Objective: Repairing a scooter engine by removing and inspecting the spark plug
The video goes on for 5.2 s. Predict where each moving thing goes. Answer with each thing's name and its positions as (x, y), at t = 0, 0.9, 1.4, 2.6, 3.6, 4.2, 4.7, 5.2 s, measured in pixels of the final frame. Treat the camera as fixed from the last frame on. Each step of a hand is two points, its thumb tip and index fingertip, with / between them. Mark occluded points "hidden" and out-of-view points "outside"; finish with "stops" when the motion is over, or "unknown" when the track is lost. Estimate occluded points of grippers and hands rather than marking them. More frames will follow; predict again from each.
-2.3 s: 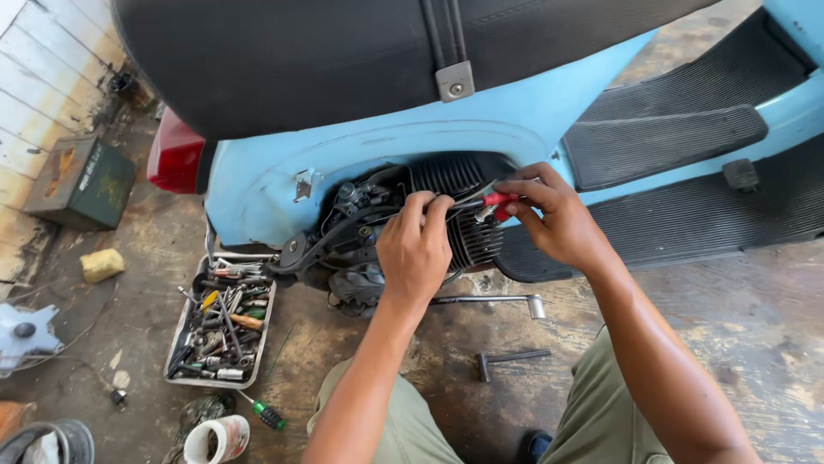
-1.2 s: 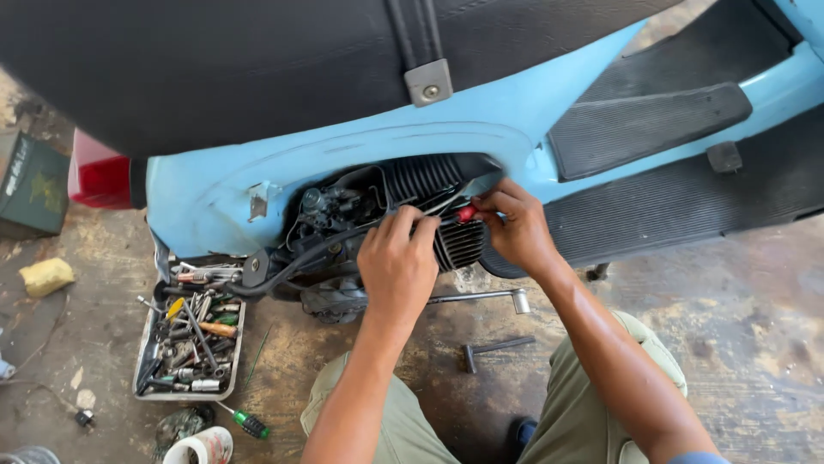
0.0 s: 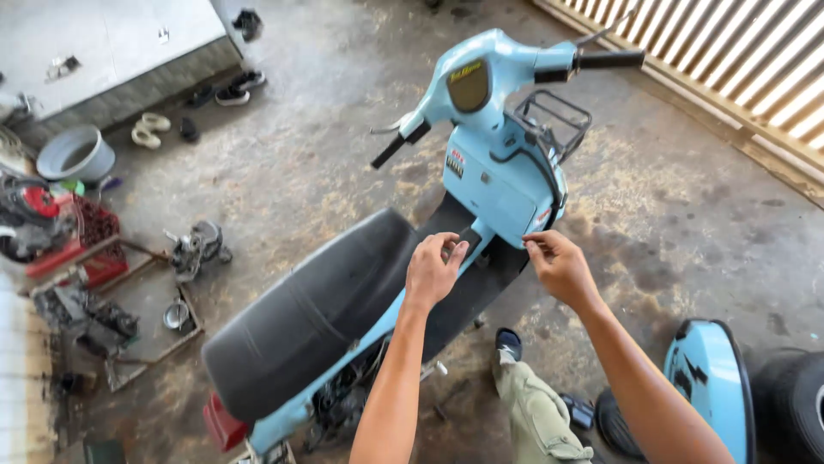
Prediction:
light blue scooter: (412, 264) (477, 196) (486, 190) (456, 167) stops
left hand: (466, 246)/(457, 242) (451, 162)/(434, 139) (453, 148)/(436, 124) (454, 146)/(450, 111) stops
right hand: (530, 247)/(523, 241) (592, 113)/(588, 81) (594, 97)/(589, 73) (613, 147)/(618, 105) (536, 157)/(564, 100) (525, 107)/(549, 75) stops

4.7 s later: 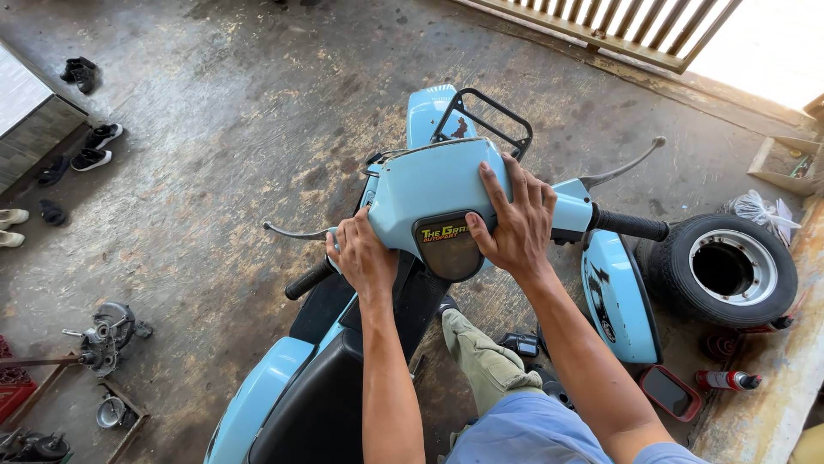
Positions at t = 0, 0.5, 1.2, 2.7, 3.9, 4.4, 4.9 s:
light blue scooter: (399, 290) (400, 291) (402, 294) (406, 296) (418, 289) (416, 282) (416, 296)
left hand: (384, 245)/(370, 210) (388, 246)/(371, 211) (391, 248)/(373, 214) (391, 252)/(374, 217) (371, 225)/(345, 196) (368, 227)/(340, 199) (382, 238)/(345, 210)
right hand: (467, 214)/(482, 162) (469, 215)/(483, 164) (473, 219)/(486, 167) (474, 222)/(487, 171) (435, 164)/(475, 151) (422, 159)/(464, 141) (429, 168)/(450, 119)

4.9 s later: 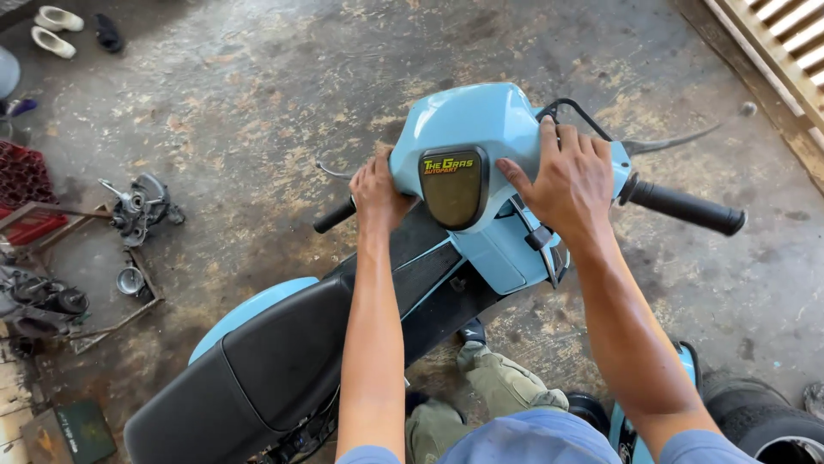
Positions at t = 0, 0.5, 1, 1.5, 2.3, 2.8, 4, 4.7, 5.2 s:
light blue scooter: (418, 271) (393, 297) (397, 306) (401, 303) (395, 300) (387, 289) (403, 307) (394, 298) (403, 304)
left hand: (414, 196)/(393, 151) (453, 216)/(431, 183) (483, 228)/(427, 204) (473, 216)/(413, 192) (477, 224)/(422, 186) (473, 221)/(417, 184) (477, 229)/(424, 199) (481, 235)/(429, 199) (471, 233)/(420, 209)
right hand: (499, 161)/(548, 119) (606, 182)/(652, 174) (563, 300)/(573, 309) (545, 305)/(549, 315) (549, 309)/(551, 328) (540, 308)/(545, 328) (563, 308)/(568, 322) (552, 312)/(557, 332) (557, 315)/(580, 311)

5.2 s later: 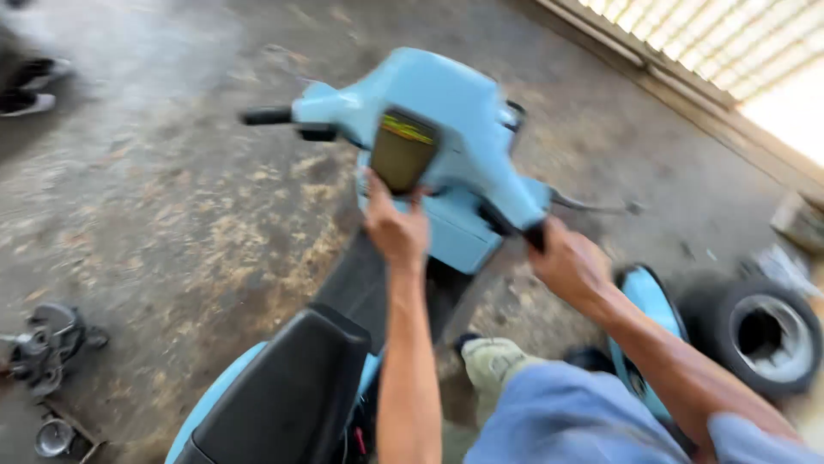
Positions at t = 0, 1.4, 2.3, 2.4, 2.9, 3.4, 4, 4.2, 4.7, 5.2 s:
light blue scooter: (373, 277) (389, 286) (362, 285) (370, 292) (404, 292) (404, 303) (375, 206) stops
left hand: (427, 190)/(371, 173) (451, 180)/(385, 163) (438, 190)/(370, 177) (432, 190)/(369, 175) (453, 183)/(386, 174) (448, 200)/(397, 190) (443, 312)/(425, 299) (415, 389)/(403, 378) outside outside
right hand: (528, 251)/(549, 244) (541, 248)/(545, 259) (539, 245)/(566, 241) (541, 250)/(559, 244) (562, 242)/(572, 250) (569, 159)/(588, 119) (454, 277)/(446, 263) (393, 394)/(379, 393) outside outside

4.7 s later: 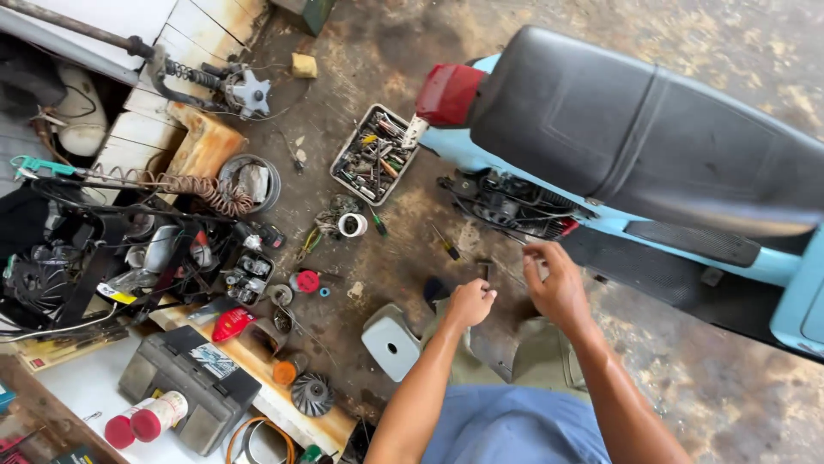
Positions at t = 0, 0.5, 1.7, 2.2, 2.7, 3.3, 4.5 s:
yellow and black screwdriver: (448, 246) (448, 246) hidden (444, 251) (469, 253) (479, 252) (493, 253)
left hand: (491, 293)/(487, 287) (442, 260)/(439, 260) (434, 238)/(433, 243) (425, 225)/(432, 228) (432, 240)/(435, 242) (439, 227)/(441, 227) (465, 236)/(468, 201)
right hand: (527, 260)/(524, 250) (449, 238)/(449, 232) (441, 259)/(447, 252) (443, 261)/(449, 248) (471, 255)/(486, 247) (484, 258)/(501, 254) (501, 256)/(513, 252)

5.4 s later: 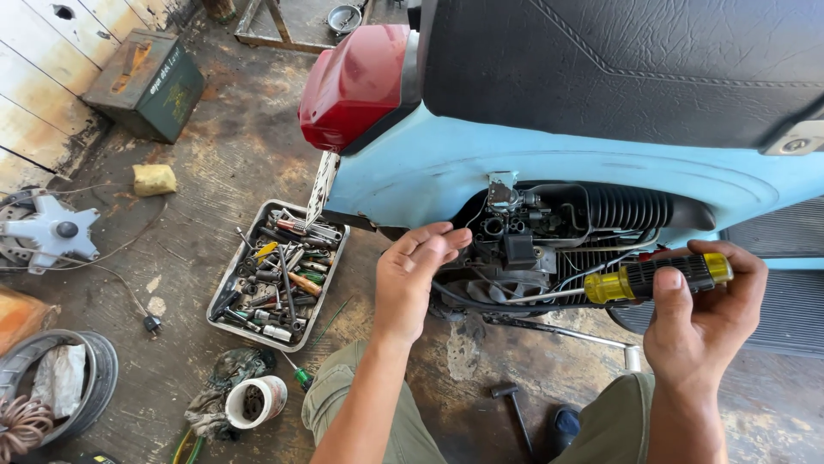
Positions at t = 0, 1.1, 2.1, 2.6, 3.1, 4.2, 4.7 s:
yellow and black screwdriver: (624, 282) (486, 167) (447, 161) (455, 161) (562, 168) (511, 184) (518, 183)
left hand: (442, 246)/(447, 225) (477, 218)/(476, 206) (474, 200)/(472, 190) (480, 197)/(476, 188) (459, 192)/(462, 178) (473, 204)/(485, 193) (475, 208)/(486, 191)
right hand: (668, 272)/(704, 250) (492, 189)/(506, 107) (461, 185)/(432, 124) (469, 184)/(444, 125) (576, 180)/(606, 120) (523, 161)/(531, 156) (533, 179)/(536, 148)

